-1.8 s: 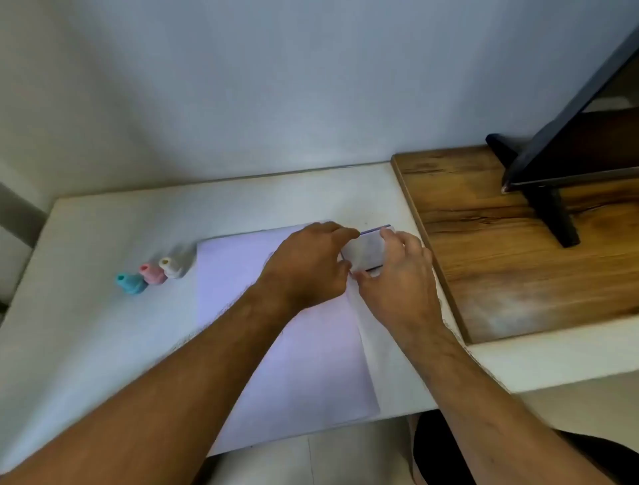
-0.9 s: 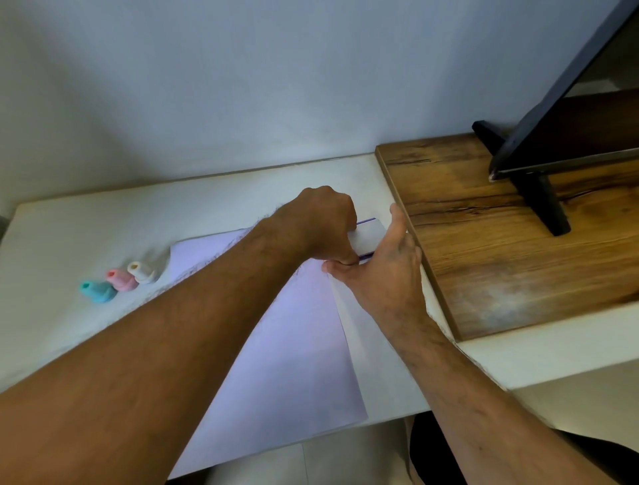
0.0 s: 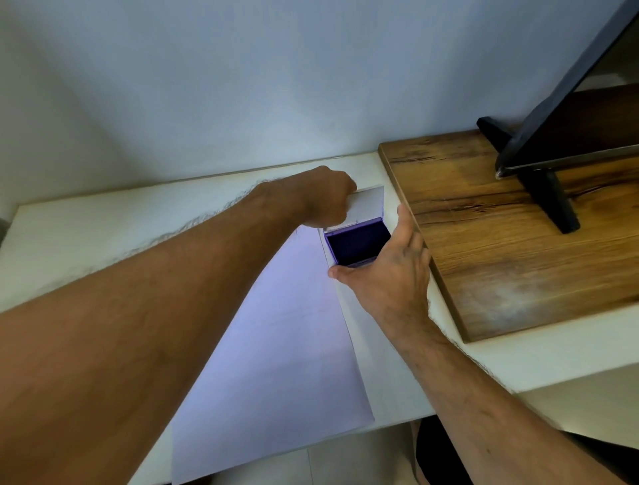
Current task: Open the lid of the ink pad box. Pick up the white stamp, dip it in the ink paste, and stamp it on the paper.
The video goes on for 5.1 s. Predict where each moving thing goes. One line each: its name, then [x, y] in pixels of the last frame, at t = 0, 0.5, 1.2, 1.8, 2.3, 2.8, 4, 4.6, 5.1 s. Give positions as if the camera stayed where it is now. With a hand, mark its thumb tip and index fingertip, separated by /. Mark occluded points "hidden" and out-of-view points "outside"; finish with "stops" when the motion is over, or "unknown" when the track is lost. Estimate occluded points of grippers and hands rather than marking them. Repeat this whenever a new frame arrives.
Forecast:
white stamp: [142, 274] [142, 274] [142, 274] [127, 275] [115, 275] [150, 292] [170, 264] stops
white stamp cap: hidden hidden hidden hidden hidden [163, 293] [187, 260] [174, 261] [139, 307]
left hand: [341, 202]/[340, 207] [341, 200]/[352, 172] [339, 200]/[332, 184] [183, 237]/[189, 207] [70, 265]/[90, 218] [59, 256]/[79, 205] [190, 280]/[178, 234] [190, 276]/[176, 252] [157, 319]/[147, 299]
right hand: [328, 271]/[403, 206] [328, 269]/[391, 210] [325, 275]/[389, 212] [255, 284]/[263, 246] [126, 280]/[121, 244] [148, 265]/[156, 243] [198, 242]/[206, 232] [200, 259]/[197, 256] [199, 263]/[195, 253]

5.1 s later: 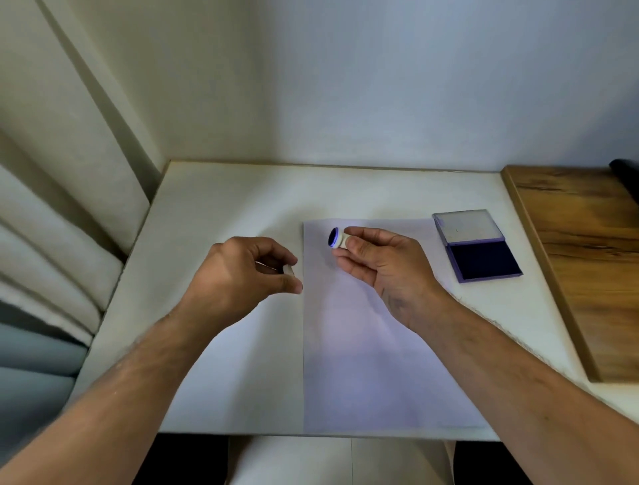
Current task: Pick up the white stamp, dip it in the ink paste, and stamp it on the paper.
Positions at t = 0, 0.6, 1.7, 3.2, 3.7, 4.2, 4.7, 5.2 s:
white stamp: [340, 239] [328, 242] [475, 255] [391, 229] [327, 195] [313, 219] stops
white stamp cap: [289, 272] [278, 289] hidden hidden hidden hidden hidden hidden
left hand: [302, 287]/[295, 267] [271, 282]/[278, 274] [363, 268]/[357, 226] [355, 278]/[317, 241] [333, 282]/[311, 261] [330, 279]/[318, 260] [329, 281]/[320, 260] [327, 286]/[317, 261]
right hand: [349, 244]/[345, 235] [335, 248]/[330, 235] [478, 247]/[477, 242] [401, 219]/[398, 213] [336, 188]/[333, 193] [310, 216]/[318, 201] [303, 222]/[310, 208] [306, 224]/[311, 213]

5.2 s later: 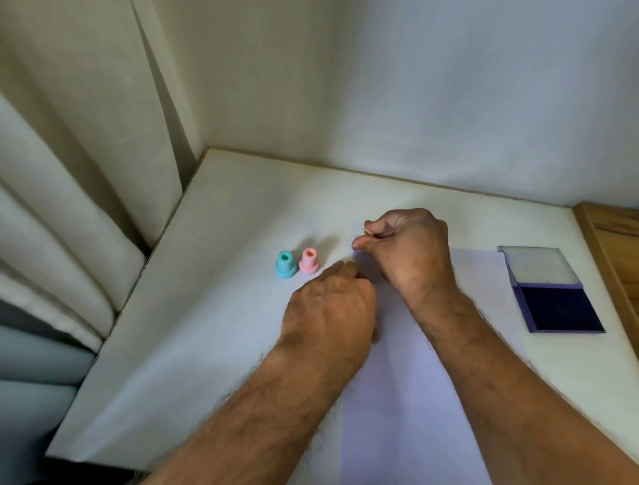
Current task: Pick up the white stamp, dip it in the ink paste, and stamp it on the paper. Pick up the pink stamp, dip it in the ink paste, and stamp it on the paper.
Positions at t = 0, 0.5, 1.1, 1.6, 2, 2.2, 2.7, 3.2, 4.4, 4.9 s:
white stamp: [365, 236] [362, 240] [424, 242] [398, 285] [382, 285] [383, 283] [409, 259] [405, 256] [396, 261] [394, 269]
white stamp cap: hidden hidden hidden [330, 310] [330, 310] [338, 304] [363, 285] [375, 243] [382, 250] [381, 265]
left hand: [380, 317]/[369, 285] [378, 327]/[360, 286] [374, 301]/[367, 270] [328, 312]/[323, 278] [330, 318]/[326, 279] [335, 310]/[329, 286] [389, 287]/[384, 277] [385, 227]/[388, 249] [381, 259]/[388, 242] [347, 214]/[352, 203]
right hand: [358, 239]/[364, 228] [354, 248]/[364, 234] [419, 247]/[431, 238] [403, 294]/[401, 284] [382, 294]/[384, 281] [381, 293]/[385, 275] [409, 266]/[407, 256] [404, 268]/[403, 245] [401, 269]/[395, 258] [409, 276]/[401, 262]

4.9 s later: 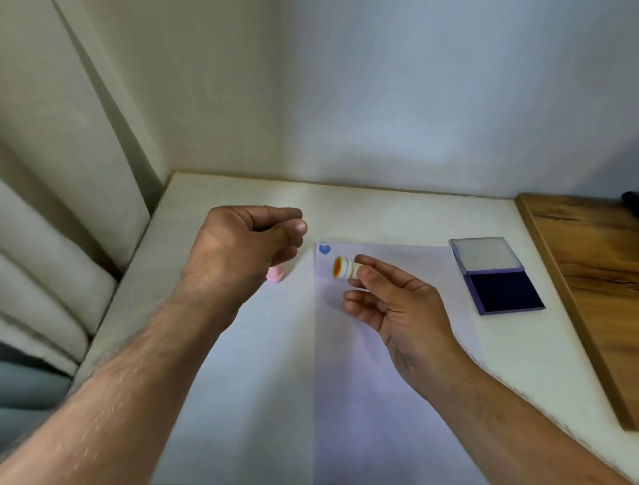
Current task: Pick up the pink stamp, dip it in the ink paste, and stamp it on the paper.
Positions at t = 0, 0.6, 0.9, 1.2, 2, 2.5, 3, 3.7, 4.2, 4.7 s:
white stamp: [347, 269] [303, 250] [304, 260] stops
pink stamp: [275, 273] [275, 273] [275, 273] [275, 273] [356, 286] [364, 284] [352, 289] [346, 280] [351, 288] [407, 283]
pink stamp cap: hidden hidden hidden hidden [344, 284] [354, 280] [339, 285] [285, 305] [292, 309] hidden
left hand: [298, 223]/[301, 213] [253, 213]/[260, 189] [253, 210]/[260, 188] [253, 212]/[262, 189] [309, 252]/[336, 227] [361, 298]/[364, 269] [344, 307]/[345, 274] [288, 307]/[294, 294] [285, 297]/[289, 302] [309, 282]/[316, 277]
right hand: [361, 274]/[354, 262] [300, 247]/[298, 229] [285, 258]/[291, 224] [270, 261]/[271, 247] [366, 290]/[357, 279] [374, 278]/[356, 290] [355, 295]/[353, 285] [347, 294]/[339, 271] [359, 303]/[344, 278] [419, 286]/[418, 272]

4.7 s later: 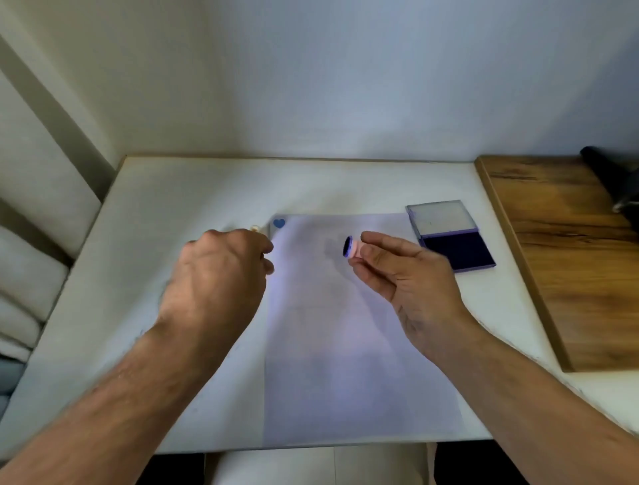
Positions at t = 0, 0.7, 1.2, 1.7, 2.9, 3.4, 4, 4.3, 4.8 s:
pink stamp: [354, 248] [455, 255] [453, 255] [453, 254] [301, 202] [298, 212] [296, 212] stops
left hand: [258, 254]/[267, 248] [325, 256]/[334, 237] [319, 258]/[320, 229] [304, 267]/[302, 256] [308, 293]/[302, 252] [308, 299]/[305, 246] [304, 296]/[305, 249] [301, 290]/[305, 247] [302, 296]/[296, 244]
right hand: [364, 249]/[365, 236] [457, 245]/[458, 233] [452, 247]/[454, 237] [458, 243]/[454, 235] [307, 193]/[314, 185] [296, 205]/[308, 192] [290, 213]/[296, 201] [289, 210]/[294, 201] [283, 222]/[294, 205]

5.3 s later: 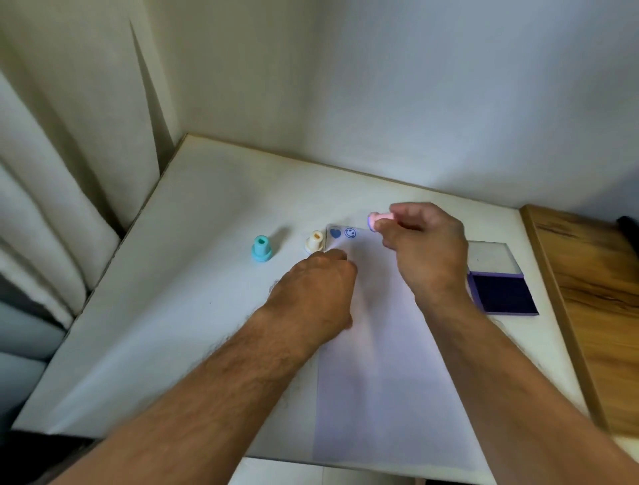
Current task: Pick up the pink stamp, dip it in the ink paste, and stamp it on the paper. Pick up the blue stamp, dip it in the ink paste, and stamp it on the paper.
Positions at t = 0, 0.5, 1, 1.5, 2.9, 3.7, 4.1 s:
pink stamp: [379, 220] [394, 271] [359, 268] stops
pink stamp cap: hidden hidden [303, 283] [315, 281] [352, 253] [348, 261] [349, 260]
left hand: [349, 310]/[348, 271] [324, 278]/[317, 268] [306, 282]/[296, 266] [319, 275]/[317, 271] [348, 266]/[359, 250] [341, 282]/[359, 252] [325, 283]/[353, 242]
right hand: [373, 215]/[388, 207] [400, 276]/[404, 268] [363, 274]/[361, 261] [363, 272]/[362, 256] [360, 272]/[366, 251] [373, 257]/[351, 272] [376, 260]/[357, 262]

